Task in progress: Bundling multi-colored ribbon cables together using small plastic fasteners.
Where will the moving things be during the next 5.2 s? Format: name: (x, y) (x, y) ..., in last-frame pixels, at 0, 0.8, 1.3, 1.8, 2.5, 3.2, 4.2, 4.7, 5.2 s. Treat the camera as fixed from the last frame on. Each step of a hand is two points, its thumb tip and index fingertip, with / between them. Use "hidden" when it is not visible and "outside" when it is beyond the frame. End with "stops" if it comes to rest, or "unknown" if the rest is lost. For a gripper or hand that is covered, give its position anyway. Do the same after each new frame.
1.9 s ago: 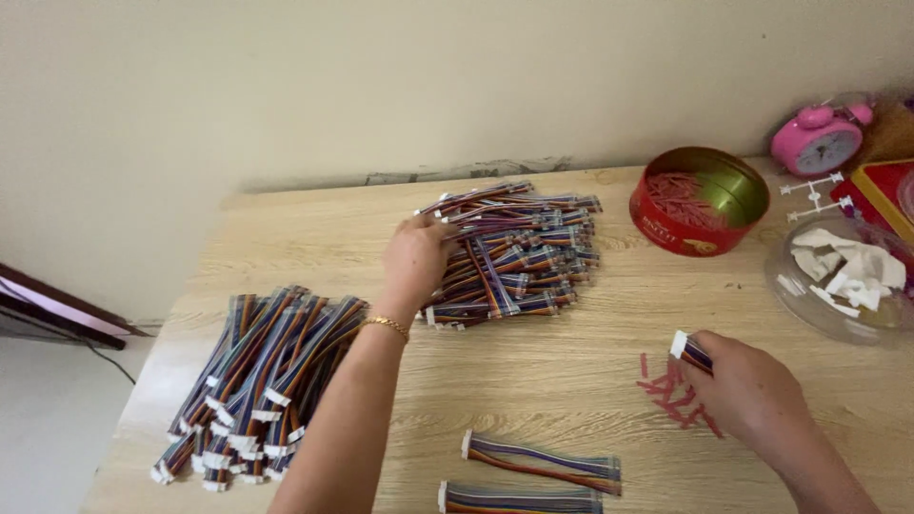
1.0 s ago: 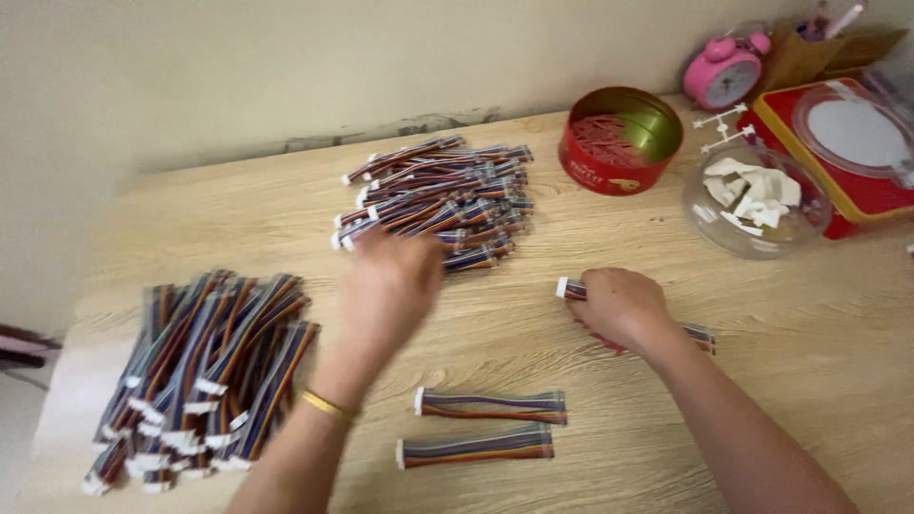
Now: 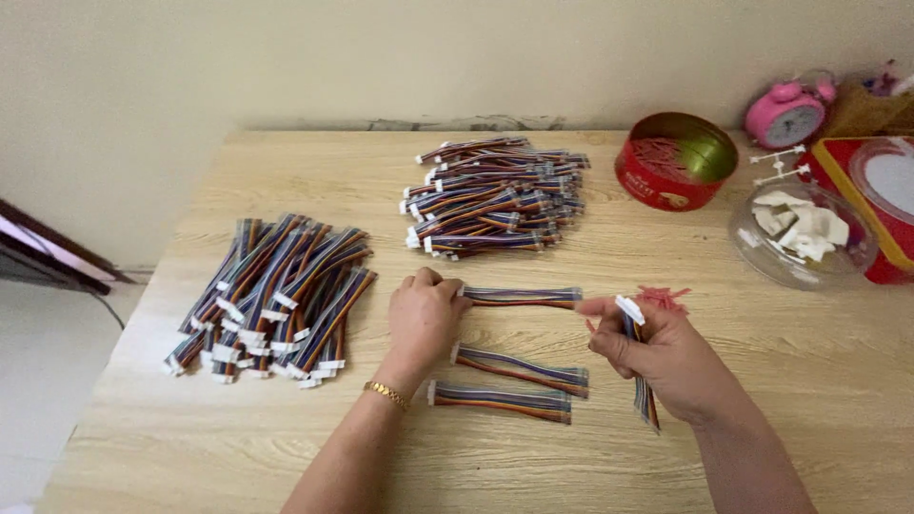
multi-colored ribbon cable with white connector: (641, 363) (605, 368) (594, 358) (587, 363) (599, 361) (611, 379) (595, 367) (613, 372) (608, 377)
multi-colored ribbon cable with white connector: (520, 297) (587, 297) (587, 310) (592, 316) (596, 318) (617, 334) (600, 323) (614, 326) (609, 329)
small red plastic fastener: (590, 327) (539, 329) (522, 338) hidden hidden hidden hidden hidden hidden
left hand: (468, 301)/(457, 288) (494, 324)/(501, 319) (504, 334)/(498, 312) (511, 342)/(510, 321) (507, 333)/(512, 319) (530, 349)/(518, 312) (523, 349)/(518, 311) (531, 358)/(537, 330) (541, 368)/(543, 329)
right hand: (595, 337)/(584, 315) (545, 349)/(538, 312) (528, 362)/(527, 316) (527, 369)/(514, 328) (540, 367)/(527, 324) (569, 400)/(541, 345) (552, 378)/(536, 330) (556, 378)/(543, 336) (561, 377)/(543, 341)

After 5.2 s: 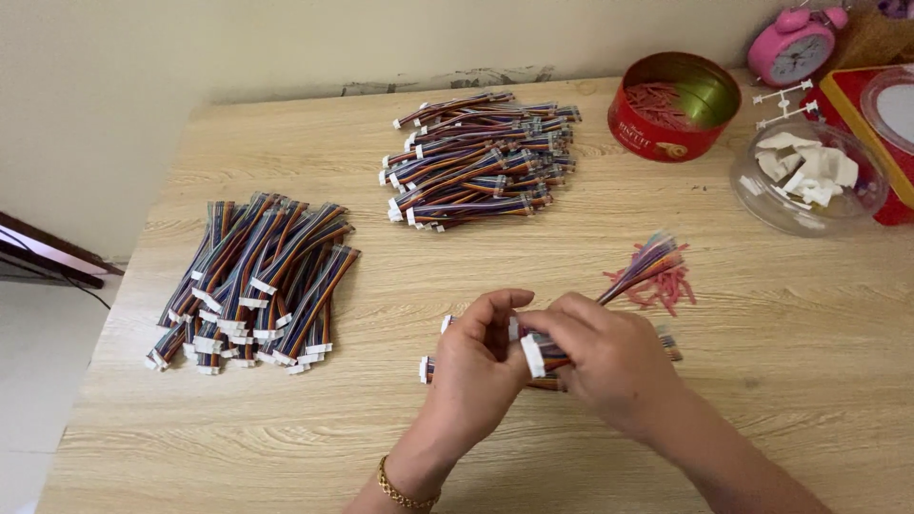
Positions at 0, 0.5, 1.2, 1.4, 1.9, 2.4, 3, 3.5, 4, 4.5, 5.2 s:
multi-colored ribbon cable with white connector: (600, 350) (606, 346) (609, 348) (608, 345) (633, 335) (621, 342) (703, 309) (696, 294) (671, 292) (684, 269) (678, 276)
multi-colored ribbon cable with white connector: (600, 298) (608, 297) (605, 300) (593, 293) (587, 293) (588, 298) (532, 346) stops
multi-colored ribbon cable with white connector: (468, 210) (468, 210) (468, 210) (468, 210) (468, 210) (468, 210) (468, 210) (468, 210) (488, 207) (494, 275) (515, 293)
left hand: (531, 343)/(532, 303) (527, 330)/(531, 305) (516, 324)/(524, 304) (507, 319)/(516, 302) (515, 329)/(522, 307) (513, 340)/(520, 316) (429, 279)/(425, 264) (411, 207)/(401, 186) (427, 236)/(416, 219) (442, 296)/(434, 273) (453, 306)/(456, 285)
right hand: (551, 352)/(530, 316) (549, 359)/(527, 314) (548, 350)/(530, 301) (534, 373)/(545, 287) (540, 332)/(561, 328) (544, 342)/(558, 338) (630, 309)/(640, 295) (648, 278)/(648, 266) (603, 276)/(622, 268) (636, 248)/(654, 246) (615, 255)/(627, 266)

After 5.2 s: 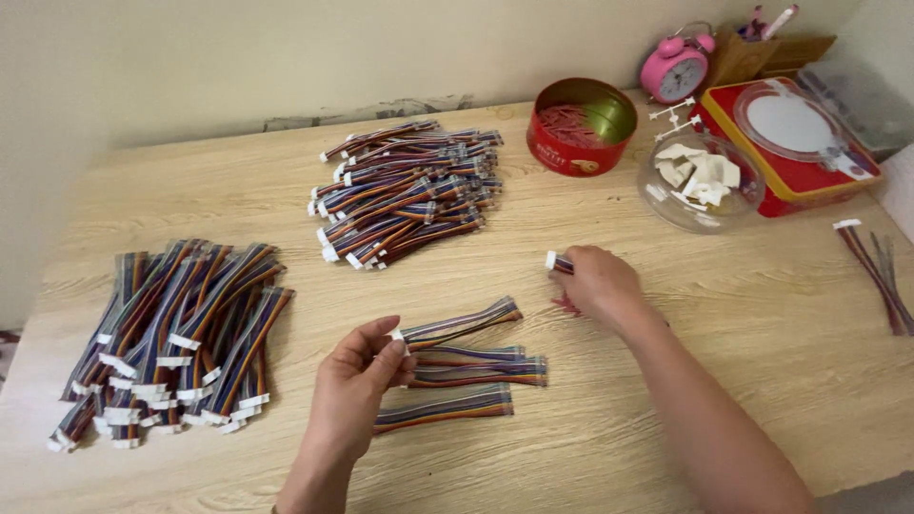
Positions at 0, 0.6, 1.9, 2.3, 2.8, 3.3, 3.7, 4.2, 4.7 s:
multi-colored ribbon cable with white connector: (607, 290) (574, 343) (529, 361) (543, 364) (526, 365) (528, 364) (547, 364) (537, 360) (529, 360)
multi-colored ribbon cable with white connector: (457, 326) (479, 326) (507, 337) (531, 337) (508, 339) (510, 339) (507, 341) (487, 338) (477, 344)
small red plastic fastener: hidden (516, 310) (444, 361) hidden hidden hidden hidden hidden (441, 358)
left hand: (398, 344)/(399, 322) (420, 343)/(427, 324) (442, 353)/(435, 322) (442, 357)/(434, 320) (447, 353)/(431, 318) (448, 352)/(437, 325) (432, 355)/(438, 334) (438, 366)/(441, 345) (428, 359)/(434, 340)
right hand: (549, 275)/(561, 284) (518, 319)/(506, 305) (469, 389)/(440, 339) (478, 393)/(453, 346) (471, 387)/(447, 340) (475, 378)/(448, 341) (472, 397)/(477, 324) (458, 366)/(476, 359) (457, 361)/(468, 353)

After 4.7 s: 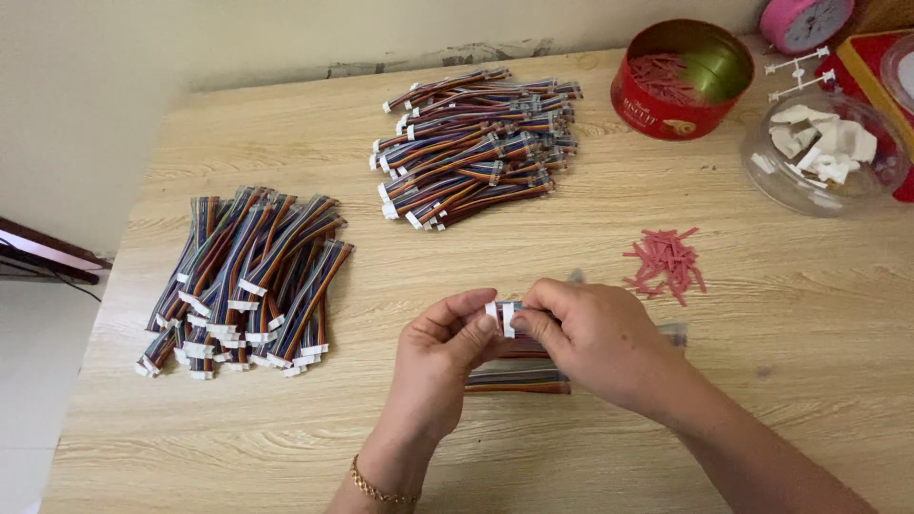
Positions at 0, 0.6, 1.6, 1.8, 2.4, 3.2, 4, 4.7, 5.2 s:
multi-colored ribbon cable with white connector: (596, 328) (591, 325) (598, 340) (608, 344) stops
multi-colored ribbon cable with white connector: (540, 307) (560, 302) (569, 321) (574, 322) (577, 337) (579, 340) (575, 336) stops
small red plastic fastener: (500, 318) (493, 313) (518, 342) (517, 340) (521, 341) stops
left hand: (487, 318)/(493, 300) (479, 312)/(487, 295) (504, 334)/(501, 301) (503, 331)/(498, 299) (502, 330)/(502, 297) (502, 328)/(508, 308) (503, 332)/(507, 305) (502, 330)/(504, 303) (507, 335)/(509, 311)
right hand: (517, 322)/(529, 316) (514, 344)/(523, 305) (555, 359)/(506, 314) (560, 366)/(497, 307) (554, 383)/(514, 311) (561, 380)/(511, 311) (559, 366)/(522, 311) (543, 366)/(516, 310) (533, 371)/(523, 323)

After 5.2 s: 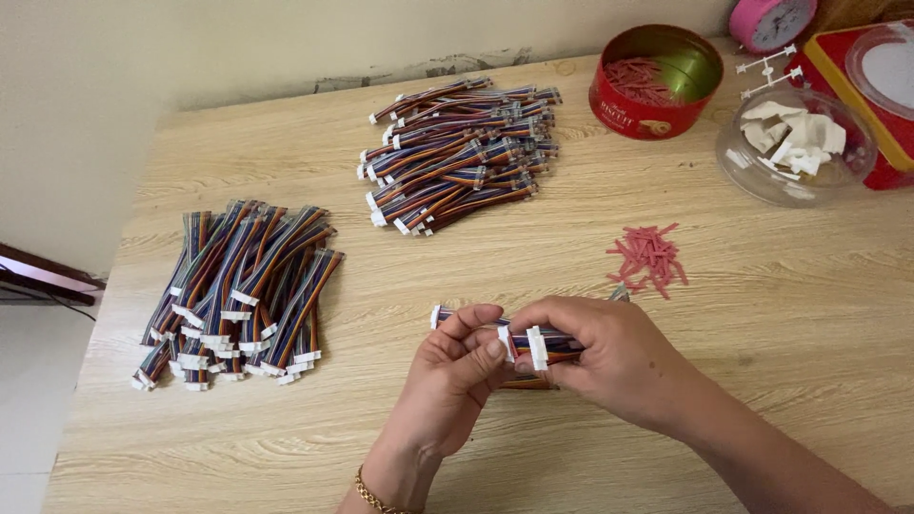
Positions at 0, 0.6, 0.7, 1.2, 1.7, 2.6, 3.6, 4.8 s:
multi-colored ribbon cable with white connector: (594, 347) (593, 348) (595, 347) (603, 345) (632, 347) (604, 352) (713, 313) (661, 282)
multi-colored ribbon cable with white connector: (564, 331) (563, 332) (564, 333) (567, 334) (577, 318) (552, 317) (489, 325) (489, 325)
multi-colored ribbon cable with white connector: hidden hidden hidden hidden hidden hidden (428, 190) (471, 268)
left hand: (495, 340)/(497, 316) (495, 342)/(494, 314) (497, 341)/(496, 315) (497, 334)/(505, 311) (491, 330)/(499, 314) (495, 344)/(498, 324) (386, 214)/(377, 206) (410, 313)/(410, 303)
right hand: (521, 373)/(510, 327) (522, 373)/(513, 335) (522, 373)/(512, 333) (543, 365)/(515, 326) (543, 358)/(559, 341) (520, 354)/(539, 351) (654, 307)/(681, 299) (621, 247)/(619, 246)

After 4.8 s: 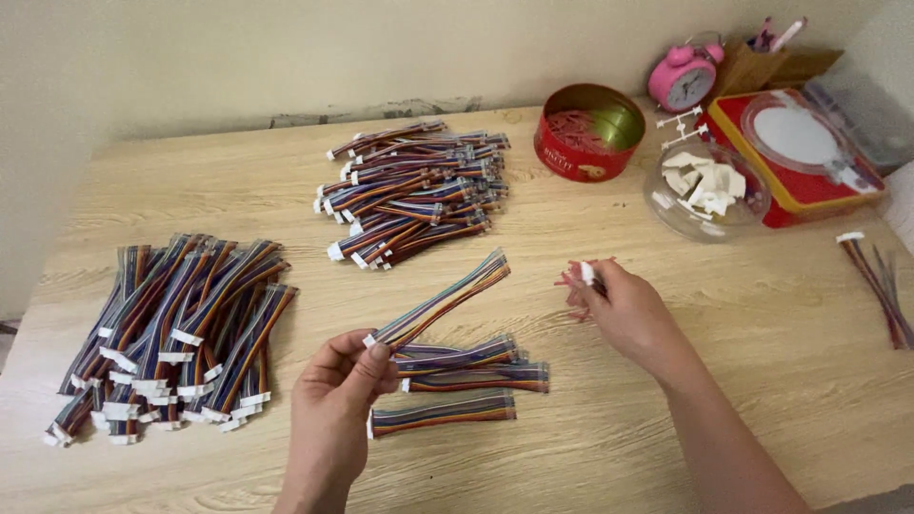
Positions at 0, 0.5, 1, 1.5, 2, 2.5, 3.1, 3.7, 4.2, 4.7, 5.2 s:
multi-colored ribbon cable with white connector: (614, 314) (574, 394) (541, 391) (535, 378) (525, 386) (531, 383) (539, 385) (550, 387) (557, 385) (551, 405) (542, 400)
multi-colored ribbon cable with white connector: (438, 303) (498, 329) (511, 335) (521, 331) (520, 355) (525, 355) (525, 366) (534, 352) (549, 342) (550, 355) (540, 354)
small red plastic fastener: hidden (522, 363) (488, 352) (474, 350) (465, 362) (457, 374) (463, 380) (465, 374) hidden hidden hidden
left hand: (377, 350)/(376, 339) (430, 362)/(432, 351) (433, 359)/(439, 352) (436, 357)/(441, 345) (449, 366)/(438, 340) (442, 368)/(446, 348) (445, 371)/(448, 346) (447, 365)/(450, 345) (450, 362)/(448, 337) (464, 380)/(451, 336) (457, 368)/(447, 333)
right hand: (578, 282)/(576, 280) (535, 356)/(529, 350) (495, 351)/(485, 345) (489, 371)/(472, 305) (466, 400)/(455, 351) (466, 405)/(457, 356) (471, 408)/(463, 365) (500, 398)/(458, 354) (500, 394)/(470, 347) (484, 414)/(472, 369) (484, 405)/(466, 360)

